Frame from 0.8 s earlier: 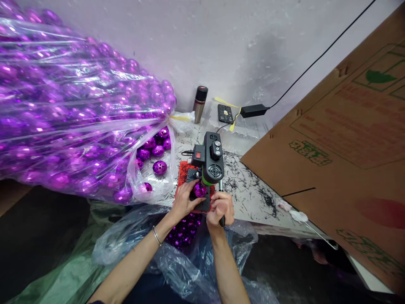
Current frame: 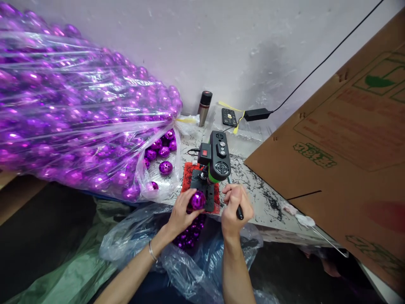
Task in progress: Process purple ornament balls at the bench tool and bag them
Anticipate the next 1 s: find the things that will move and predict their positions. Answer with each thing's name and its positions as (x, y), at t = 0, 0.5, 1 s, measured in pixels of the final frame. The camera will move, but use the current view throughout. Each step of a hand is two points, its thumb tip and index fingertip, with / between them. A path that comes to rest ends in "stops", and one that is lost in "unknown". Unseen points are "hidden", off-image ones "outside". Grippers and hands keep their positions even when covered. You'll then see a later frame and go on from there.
left hand: (201, 208)/(197, 190) (165, 170)/(166, 162) (171, 170)/(165, 158)
right hand: (237, 189)/(224, 203) (231, 193)/(220, 203) (223, 192)/(227, 191)

